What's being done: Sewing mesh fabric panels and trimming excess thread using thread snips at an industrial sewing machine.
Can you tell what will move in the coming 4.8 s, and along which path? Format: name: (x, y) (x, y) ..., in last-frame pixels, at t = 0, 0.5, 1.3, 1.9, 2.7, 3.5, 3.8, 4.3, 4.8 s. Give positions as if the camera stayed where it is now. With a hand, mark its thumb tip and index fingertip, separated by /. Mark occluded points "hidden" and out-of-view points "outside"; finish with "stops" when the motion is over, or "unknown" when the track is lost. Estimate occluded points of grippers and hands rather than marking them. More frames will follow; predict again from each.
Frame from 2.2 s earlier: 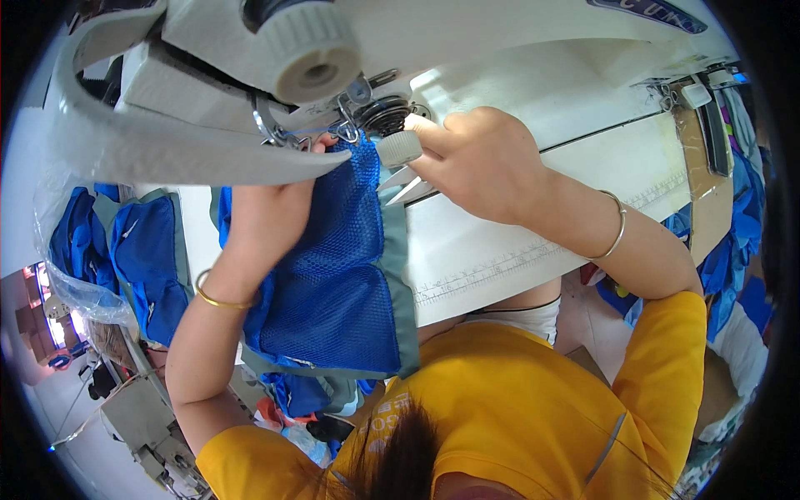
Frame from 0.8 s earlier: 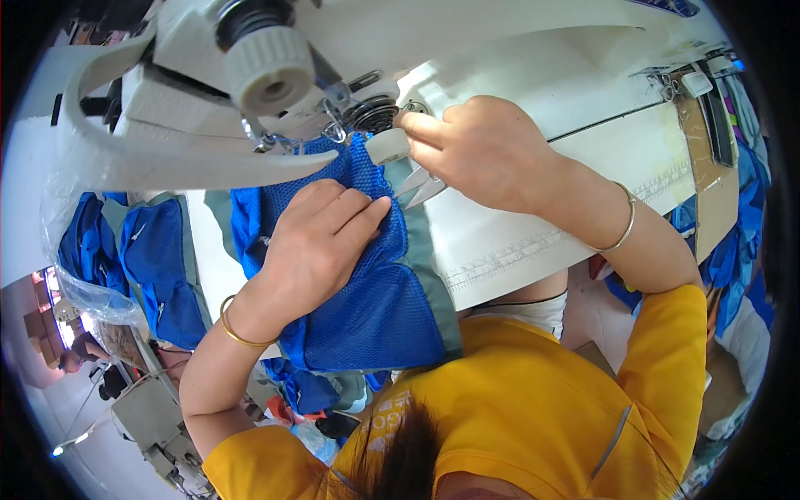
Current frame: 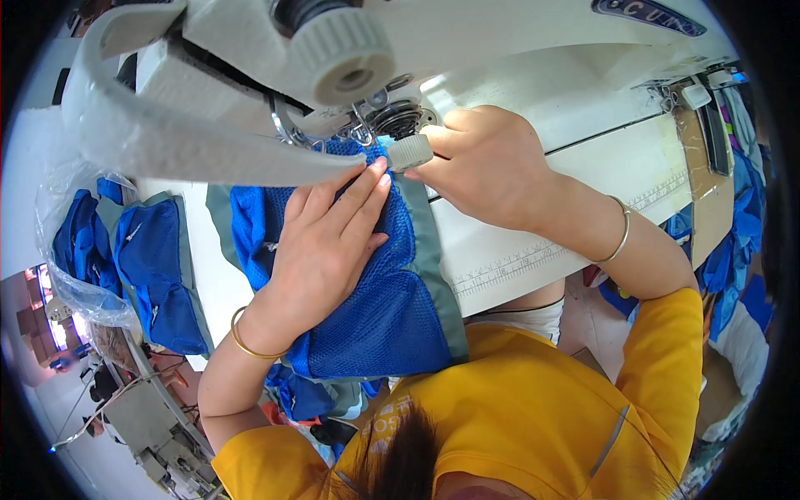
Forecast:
right hand: (430, 172)/(441, 168) (432, 155)/(437, 145) (436, 165)/(446, 156) (436, 171)/(447, 164) (437, 159)/(441, 154) (431, 170)/(431, 151) (436, 150)/(407, 141) (445, 147)/(424, 137) (442, 144)/(428, 138)

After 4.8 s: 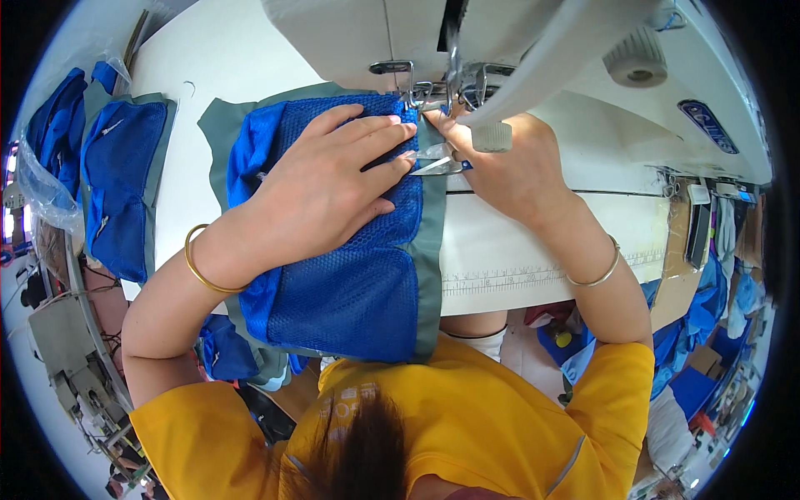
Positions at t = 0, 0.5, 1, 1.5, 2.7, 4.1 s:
blue mesh and gray fabric panel: (344, 250) (346, 243) (330, 238) (339, 236) (342, 237) (346, 223)
thread snips: (448, 161) (444, 197) (431, 213) (445, 179) hidden (439, 135)
left hand: (380, 207)/(405, 161) (376, 202)/(409, 154) (363, 200)/(397, 156) (372, 196)/(403, 155) (375, 208)/(402, 165) (385, 186)/(401, 145)
right hand: (467, 146)/(456, 135) (454, 168)/(443, 158) (451, 183)/(434, 170) (451, 172)/(455, 142) (450, 166)/(464, 158) (444, 150)/(458, 134)

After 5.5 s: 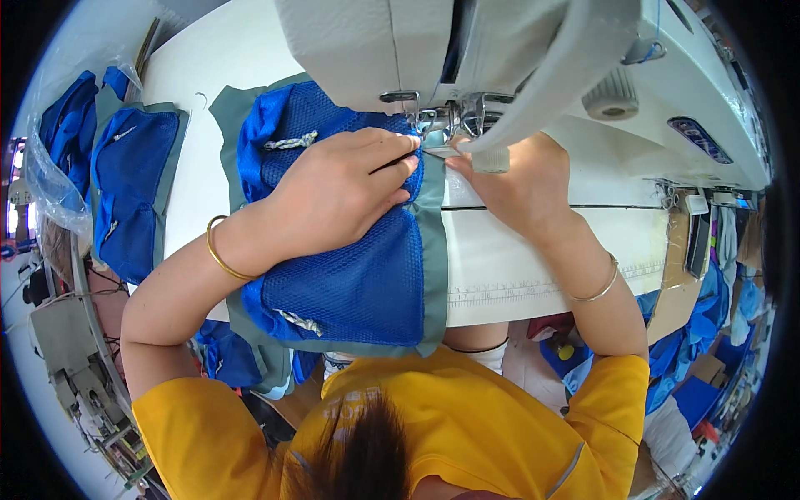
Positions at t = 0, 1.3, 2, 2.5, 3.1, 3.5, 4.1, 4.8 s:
blue mesh and gray fabric panel: (344, 237) (335, 196) (292, 245) (281, 263) (266, 271) (271, 268) (294, 298) (338, 400)
thread snips: (446, 151) (454, 145) (464, 145) (408, 221) (358, 274) (387, 233) (406, 264) (419, 381)
left hand: (402, 200)/(414, 163) (394, 151)/(393, 136) (336, 239)/(335, 228) (328, 285)/(330, 275) (314, 292)/(308, 280) (308, 288)/(302, 280) (354, 384)/(345, 359) (309, 347)/(325, 350)
right hand: (463, 163)/(462, 152) (455, 157)/(460, 139) (466, 157)/(473, 138) (392, 245)/(412, 198) (340, 288)/(368, 271) (356, 241)/(391, 236) (359, 279)/(365, 272) (368, 394)/(363, 382)

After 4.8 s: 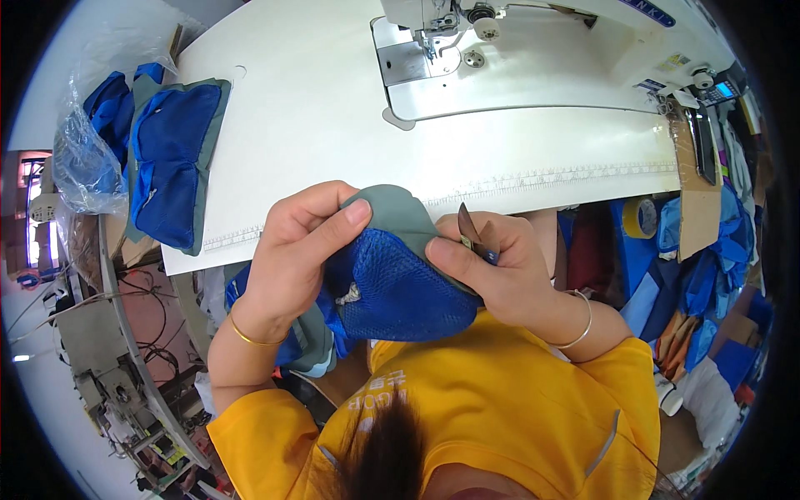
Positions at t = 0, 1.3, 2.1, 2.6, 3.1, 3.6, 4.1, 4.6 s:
blue mesh and gray fabric panel: (394, 275) (432, 307) (436, 329) (439, 322) (431, 319) (436, 304) (433, 314) (455, 304)
thread snips: (475, 237) (542, 248) (491, 272) (492, 264) (474, 270) (537, 234) (489, 292) (544, 255)
left hand: (364, 207)/(379, 219) (415, 252)/(414, 272) (410, 316)/(420, 273) (420, 316)/(424, 286) (415, 259)/(417, 274) (398, 259)/(399, 268) (442, 253)/(436, 264) (447, 252)/(445, 263)
right hand: (426, 255)/(418, 256) (475, 257)/(494, 211) (452, 305)/(455, 295) (450, 293)/(453, 287) (443, 296)/(452, 280) (492, 253)/(500, 238) (477, 285)/(465, 275) (532, 271)/(549, 239)

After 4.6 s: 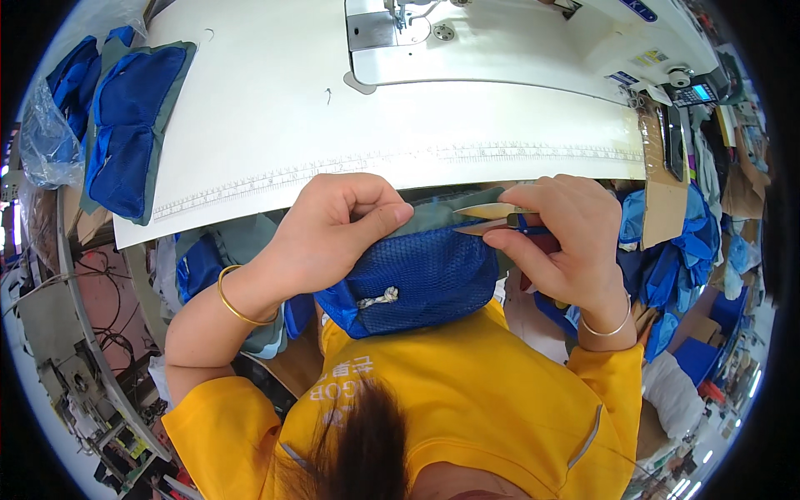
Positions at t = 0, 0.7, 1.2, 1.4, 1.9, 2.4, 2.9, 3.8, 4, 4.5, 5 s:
blue mesh and gray fabric panel: (410, 272) (406, 278) (411, 277) (411, 271) (414, 274) (417, 276) (393, 232) (343, 192) (336, 163) (361, 156) (300, 142)
thread snips: (506, 220) (479, 243) (486, 195) (519, 180) (529, 210) (489, 230) (488, 208) (464, 164) (462, 127) (465, 94) (496, 108)
left hand: (402, 216)/(400, 228) (407, 225)/(402, 235) (405, 226)/(402, 237) (398, 222)/(394, 235) (414, 233)/(408, 244) (411, 228)/(403, 247) (377, 229)/(372, 179) (244, 128)/(250, 85) (244, 90)/(250, 58) (315, 136)/(306, 107) (240, 116)/(228, 110)
right hand: (494, 237)/(512, 202) (474, 264)/(500, 223) (464, 212)/(505, 184) (497, 186)/(529, 177) (490, 236)/(512, 223) (481, 237)/(503, 217) (454, 231)/(465, 223) (440, 180)/(443, 172) (439, 137)/(445, 137) (452, 105)/(458, 105) (484, 113)/(485, 99)

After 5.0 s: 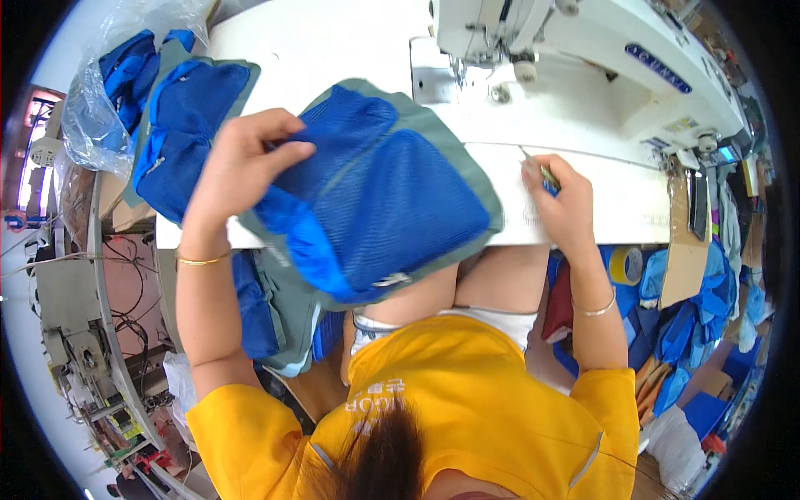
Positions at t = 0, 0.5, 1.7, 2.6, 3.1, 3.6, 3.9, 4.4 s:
blue mesh and gray fabric panel: (362, 187) outside hidden hidden hidden hidden hidden hidden
thread snips: (541, 172) (552, 189) (566, 177) (416, 237) (506, 311) (538, 263) (539, 263) (505, 249)
blue mesh and gray fabric panel: (269, 306) (269, 306) (262, 286) (413, 307) (405, 343) (422, 322) (421, 318) (388, 291)
left hand: (307, 153)/(295, 144) outside (273, 320)/(261, 319) (431, 333)/(431, 321) (249, 266)/(322, 258) (314, 281)/(336, 283) (313, 257)/(315, 297) (357, 209)/(349, 228)
right hand: (530, 176)/(532, 163) (540, 185)/(536, 171) (545, 171)/(547, 167) (399, 260)/(399, 233) (463, 336)/(435, 312) (489, 295)/(473, 255) (491, 296)/(478, 260) (458, 283)/(438, 251)

